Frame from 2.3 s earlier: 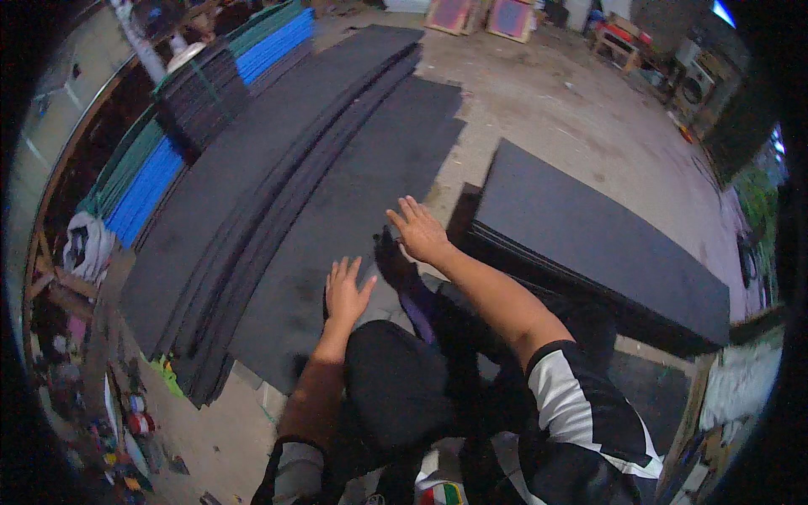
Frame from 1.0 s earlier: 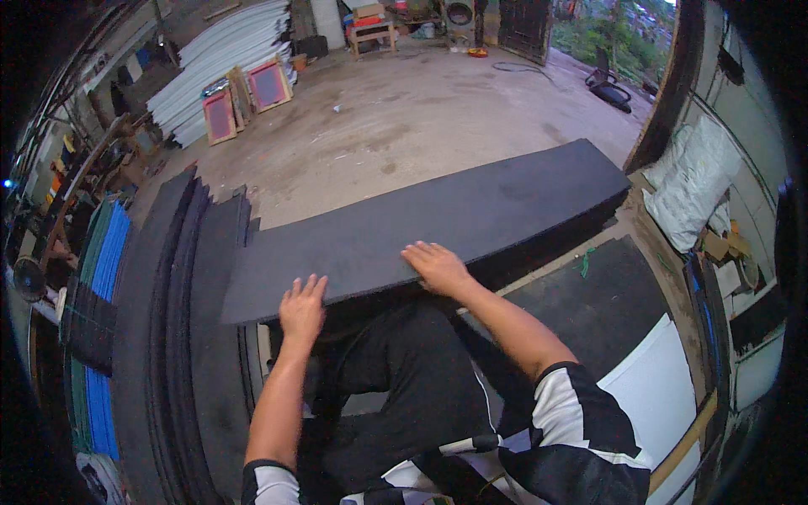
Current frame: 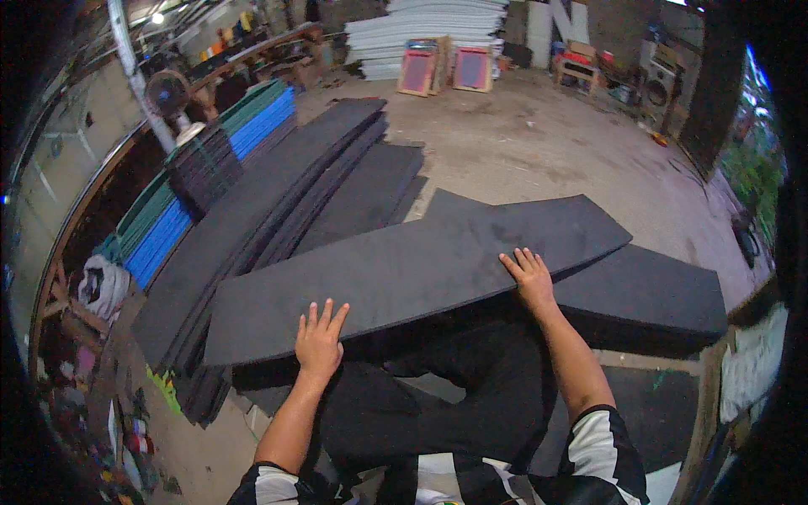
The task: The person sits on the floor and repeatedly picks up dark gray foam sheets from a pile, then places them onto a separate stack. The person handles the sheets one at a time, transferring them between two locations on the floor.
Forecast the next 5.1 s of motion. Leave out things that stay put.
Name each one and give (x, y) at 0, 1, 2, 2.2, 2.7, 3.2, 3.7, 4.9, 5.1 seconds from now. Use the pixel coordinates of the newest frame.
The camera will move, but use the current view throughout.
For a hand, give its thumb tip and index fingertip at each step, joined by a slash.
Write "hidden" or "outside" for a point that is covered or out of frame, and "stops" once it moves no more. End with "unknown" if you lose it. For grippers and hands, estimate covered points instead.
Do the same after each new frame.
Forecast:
dark gray foam sheet: (423, 268) (317, 271) (311, 281) (309, 281) (319, 275) (316, 263) (395, 183) stops
dark gray foam sheet: (625, 284) (625, 284) (625, 284) (625, 284) (625, 284) (625, 284) (555, 260) (566, 269) (548, 266)
left hand: (334, 342)/(345, 306) (315, 360)/(301, 336) (322, 374)/(303, 350) (322, 377)/(302, 353) (319, 379)/(298, 361) (321, 370)/(299, 359) (417, 290)/(405, 262) (453, 289)/(472, 265) (453, 291)/(474, 265)
right hand: (517, 272)/(501, 254) (365, 257)/(349, 245) (378, 266)/(353, 257) (373, 270)/(350, 260) (364, 280)/(344, 268) (361, 283)/(343, 266) (440, 286)/(439, 248) (560, 303)/(557, 282) (550, 307)/(545, 288)

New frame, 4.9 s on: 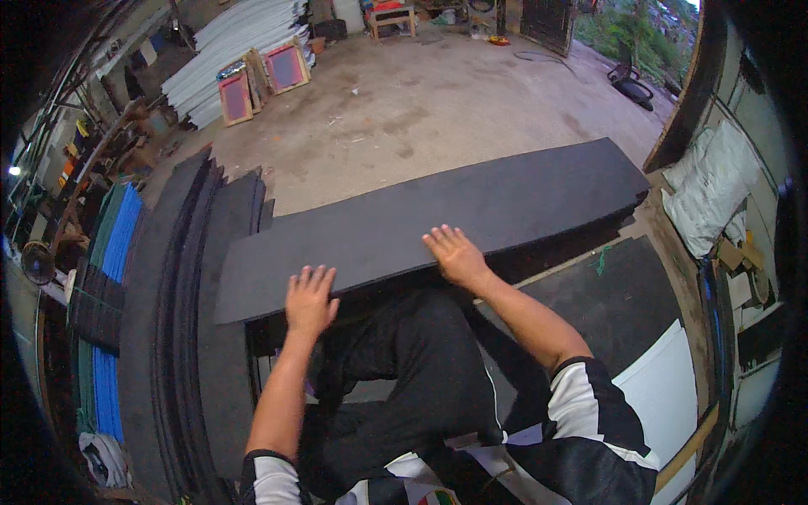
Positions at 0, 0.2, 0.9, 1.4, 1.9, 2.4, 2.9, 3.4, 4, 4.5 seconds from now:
dark gray foam sheet: (429, 221) (406, 229) (280, 317) (221, 361) (216, 355) (222, 336) (223, 337) (240, 355) (233, 356) (222, 344)
left hand: (328, 301)/(330, 270) (329, 301)/(331, 269) (262, 425)/(239, 398) (261, 464)/(234, 446) (271, 416)/(247, 402) (287, 450)/(260, 443) (286, 441)/(259, 441) (279, 442)/(261, 446) (257, 466)/(264, 466) (247, 475)/(256, 467)
right hand: (441, 256)/(427, 238) (430, 268)/(413, 252) (390, 240)/(367, 232) (275, 258)/(254, 261) (258, 334)/(238, 338) (262, 322)/(245, 324) (264, 314)/(243, 318) (267, 330)/(248, 317) (260, 345)/(250, 324) (255, 355)/(249, 328)

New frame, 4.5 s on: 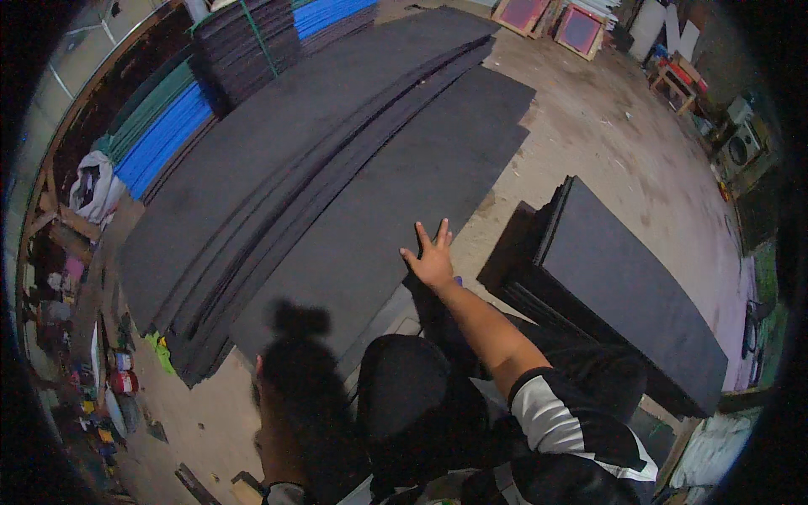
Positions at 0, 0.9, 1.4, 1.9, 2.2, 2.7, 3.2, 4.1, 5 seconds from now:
dark gray foam sheet: (385, 215) (386, 209) (397, 198) (395, 199) (392, 199) (398, 202) (432, 198) stops
dark gray foam sheet: (631, 278) (631, 278) (631, 278) (631, 278) (631, 278) (631, 278) (651, 299) (642, 303) (548, 273)
left hand: (262, 351)/(275, 345) (263, 351)/(282, 345) (280, 325)/(302, 320) (272, 324)/(295, 318) (271, 322)/(290, 318) (275, 309)/(257, 321) (537, 275)/(533, 241) (540, 276)/(571, 255) (404, 340)/(442, 311)
right hand: (402, 252)/(421, 222) (412, 239)/(441, 213) (419, 228)/(449, 204) (412, 232)/(443, 209) (406, 235)/(440, 212) (414, 235)/(442, 206) (563, 300)/(582, 262) (631, 342)/(639, 321) (620, 308)/(614, 286)

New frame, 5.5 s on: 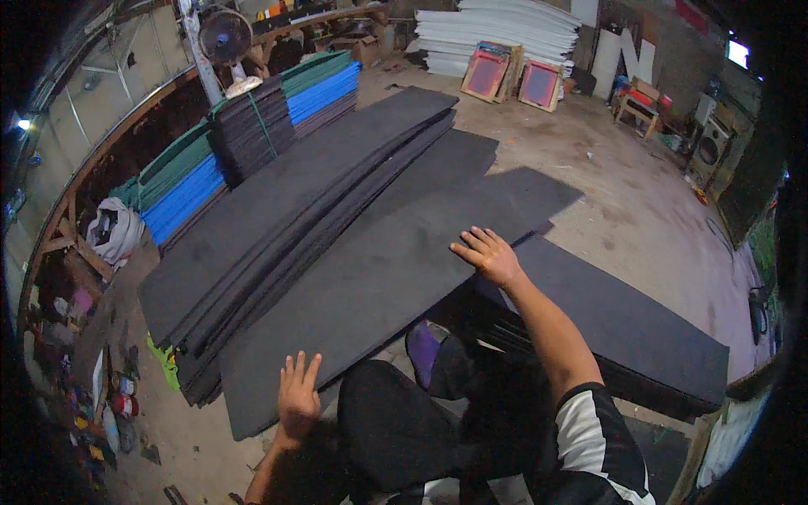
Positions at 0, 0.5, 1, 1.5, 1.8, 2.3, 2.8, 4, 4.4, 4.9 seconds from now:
dark gray foam sheet: (385, 278) (375, 255) (376, 260) (375, 275) (380, 273) (376, 277) (416, 189) stops
dark gray foam sheet: (619, 313) (619, 313) (619, 313) (619, 313) (619, 313) (619, 313) (619, 313) (572, 315) (558, 307) (438, 275)
left hand: (312, 389)/(317, 356) (348, 343)/(350, 316) (315, 371)/(300, 355) (288, 365)/(278, 369) (291, 368)/(284, 370) (290, 373)/(279, 375) (380, 307)/(353, 286) (462, 301)/(486, 281) (420, 325)/(453, 298) (328, 371)/(341, 337)
right hand: (473, 256)/(454, 243) (377, 307)/(360, 292) (386, 295)/(364, 286) (406, 287)/(380, 276) (405, 289)/(379, 276) (380, 317)/(371, 282) (441, 305)/(444, 263) (602, 373)/(612, 347) (601, 362)/(610, 331) (542, 286)/(528, 270)

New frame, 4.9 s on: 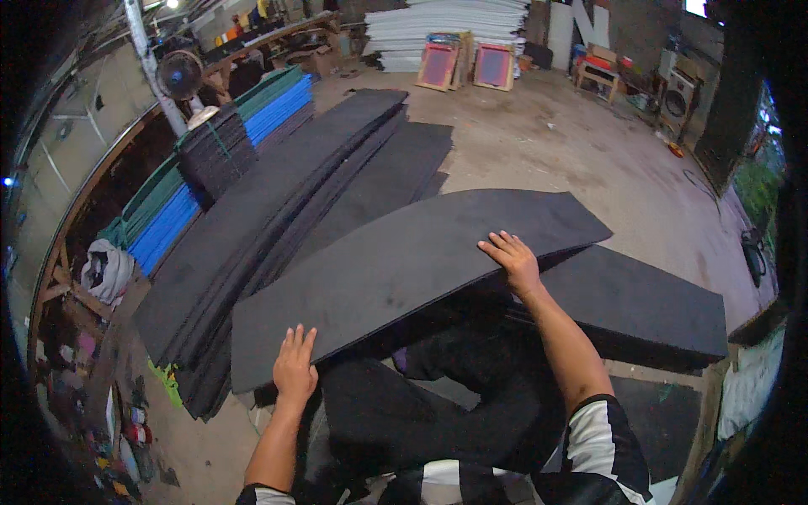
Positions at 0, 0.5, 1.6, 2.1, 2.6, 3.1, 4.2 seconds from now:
dark gray foam sheet: (404, 263) (334, 256) (342, 266) (342, 257) (334, 249) (342, 243) (342, 243)
dark gray foam sheet: (625, 293) (625, 293) (625, 293) (625, 293) (625, 293) (625, 293) (576, 284)
left hand: (308, 363)/(313, 329) (290, 387)/(281, 358) (279, 373)/(271, 371) (278, 373)/(272, 367) (265, 370)/(258, 364) (375, 292)/(356, 273) (434, 293)/(455, 272)
right hand: (501, 257)/(483, 242) (395, 230)/(375, 221) (380, 287)/(358, 277) (350, 301)/(352, 278) (340, 300)/(341, 277) (451, 297)/(455, 256) (609, 338)/(609, 315)

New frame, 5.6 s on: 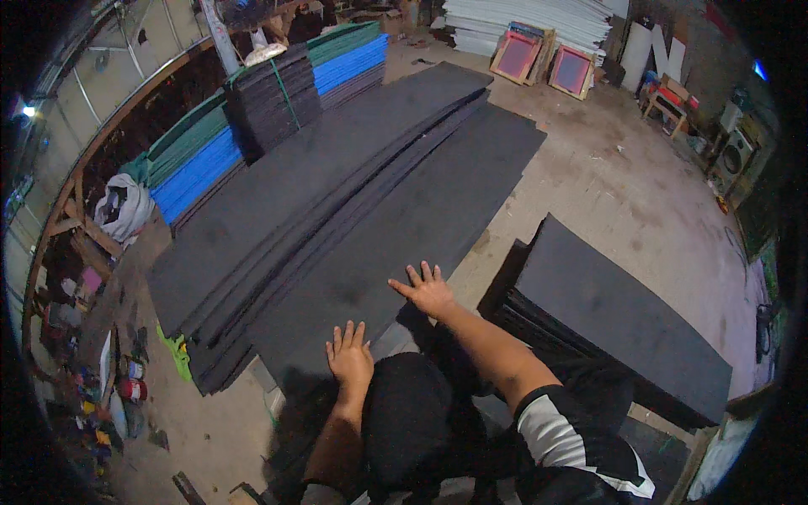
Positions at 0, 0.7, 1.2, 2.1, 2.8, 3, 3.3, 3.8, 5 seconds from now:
dark gray foam sheet: (398, 240) (395, 250) (405, 244) (411, 216) (411, 216) (411, 216) (411, 216) (411, 216) hidden
dark gray foam sheet: (621, 309) (621, 309) (621, 309) (621, 309) (623, 321) (624, 324) (614, 323) (603, 322) (392, 238)
left hand: (367, 347)/(357, 327) (314, 355)/(298, 359) (309, 356)/(296, 354) (374, 315)/(343, 296) (553, 318)/(572, 294) (559, 310)/(578, 291) (535, 306)/(561, 286) (515, 310)/(554, 288) (340, 361)/(331, 326)
right hand: (410, 295)/(389, 281) (430, 273)/(409, 261) (420, 295)/(409, 267) (466, 298)/(466, 260) (562, 317)/(571, 295) (578, 329)/(588, 306) (624, 371)/(638, 344) (626, 383)/(645, 356) (481, 233)/(468, 212)

